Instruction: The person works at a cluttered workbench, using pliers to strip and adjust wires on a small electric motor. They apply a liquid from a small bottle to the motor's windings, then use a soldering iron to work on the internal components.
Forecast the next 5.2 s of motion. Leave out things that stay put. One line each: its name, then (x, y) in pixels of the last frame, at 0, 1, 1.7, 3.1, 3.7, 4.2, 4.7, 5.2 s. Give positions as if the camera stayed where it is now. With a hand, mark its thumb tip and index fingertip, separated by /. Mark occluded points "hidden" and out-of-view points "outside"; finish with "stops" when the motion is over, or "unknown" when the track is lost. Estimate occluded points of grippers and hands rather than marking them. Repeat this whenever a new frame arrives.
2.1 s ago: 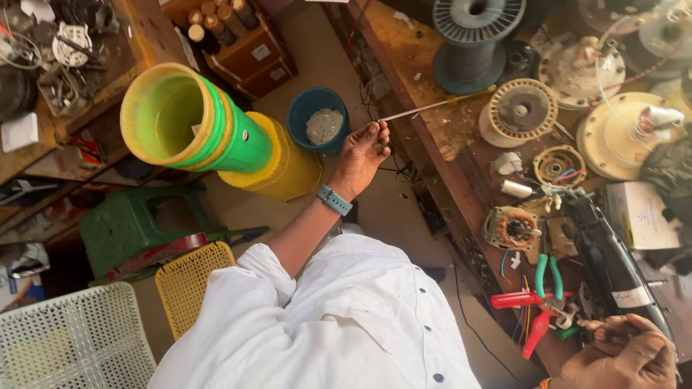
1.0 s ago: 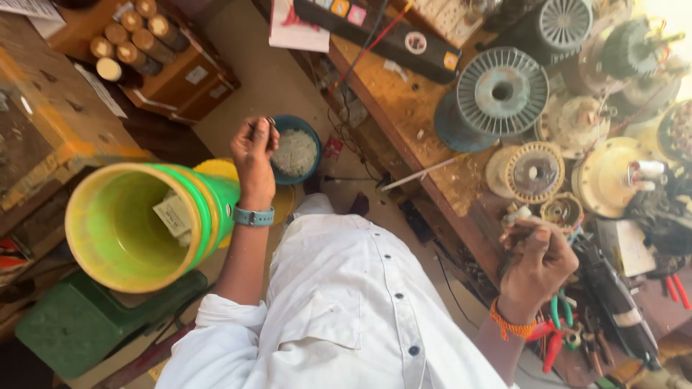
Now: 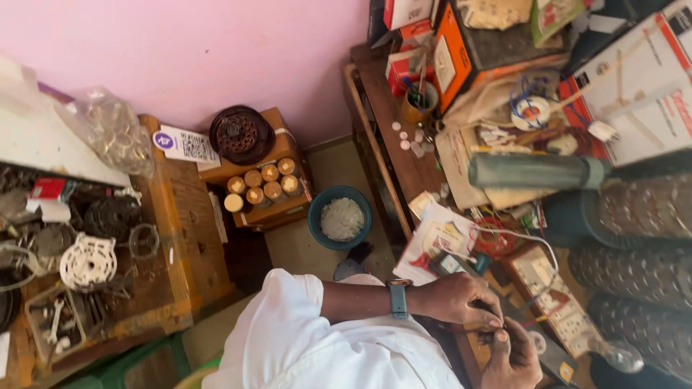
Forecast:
small red and white cardboard box: (403, 71) (413, 36) (477, 191) (492, 283) (407, 70) (407, 70) hidden hidden
short wire piece with cream sleeve: (489, 333) hidden hidden hidden hidden hidden hidden outside
left hand: (494, 326)/(497, 319) (419, 67)/(418, 48) (473, 197)/(489, 152) (497, 280)/(498, 272) (396, 44)/(392, 45) (391, 60)/(386, 61) (389, 118)/(387, 116) outside
right hand: (504, 328)/(504, 319) (498, 330)/(494, 326) (525, 352)/(515, 343) (551, 342)/(542, 344) (497, 356)/(491, 357) outside outside outside

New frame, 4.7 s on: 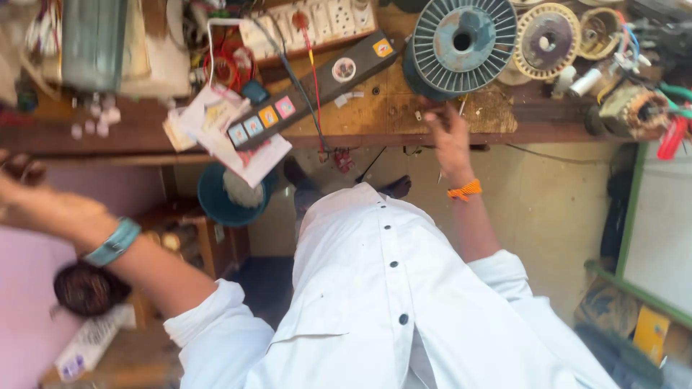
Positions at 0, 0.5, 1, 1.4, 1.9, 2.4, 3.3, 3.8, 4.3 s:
black fan stand with gold motor housing: (665, 38) (665, 38) (665, 38) (665, 38) (665, 38) (665, 38) (666, 37) outside outside
short wire piece with cream sleeve: hidden (598, 149) (650, 107) (647, 102) (634, 117) hidden hidden hidden hidden
left hand: outside/(2, 163) (441, 134)/(432, 123) (527, 126)/(502, 73) (468, 131)/(442, 72) (607, 96)/(593, 67) (615, 126)/(628, 114) (593, 84)/(588, 79) outside outside
right hand: (432, 115)/(433, 105) (600, 157)/(605, 150) (654, 105)/(659, 99) (642, 99)/(653, 92) (622, 121)/(641, 110) outside (681, 68)/(676, 8) outside outside

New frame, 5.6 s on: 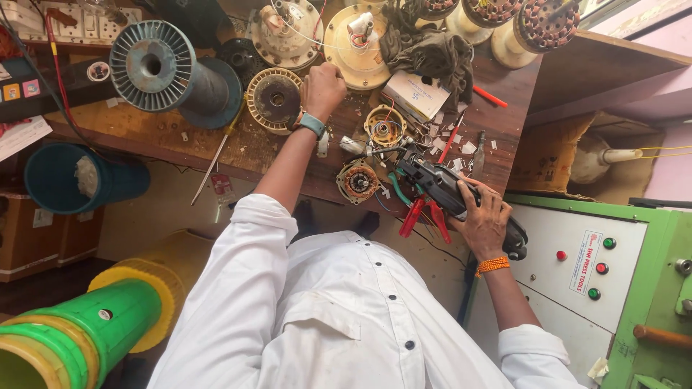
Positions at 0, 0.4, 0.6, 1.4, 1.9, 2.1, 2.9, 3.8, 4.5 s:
black fan stand with gold motor housing: (454, 194) (452, 188) (450, 195) (460, 182) (458, 179) (454, 192) (442, 207) (435, 209) (459, 199)
short wire piece with cream sleeve: hidden hidden (348, 115) (406, 79) (405, 80) (407, 87) (411, 112) (362, 172) (355, 192)
left hand: (347, 71)/(346, 72) (388, 84)/(382, 80) (351, 89)/(339, 88) (399, 101)/(404, 84) (411, 99)/(421, 78) (414, 102)/(429, 84) (391, 130)/(405, 115) (388, 159)/(373, 131) (382, 212)/(365, 152)
right hand: (449, 218)/(462, 181) (451, 216)/(463, 178) (444, 221)/(461, 185) (457, 203)/(476, 176) (460, 208)/(474, 162) (459, 202)/(456, 150) (426, 203)/(436, 173) (420, 190)/(431, 180) (447, 173)/(453, 163)

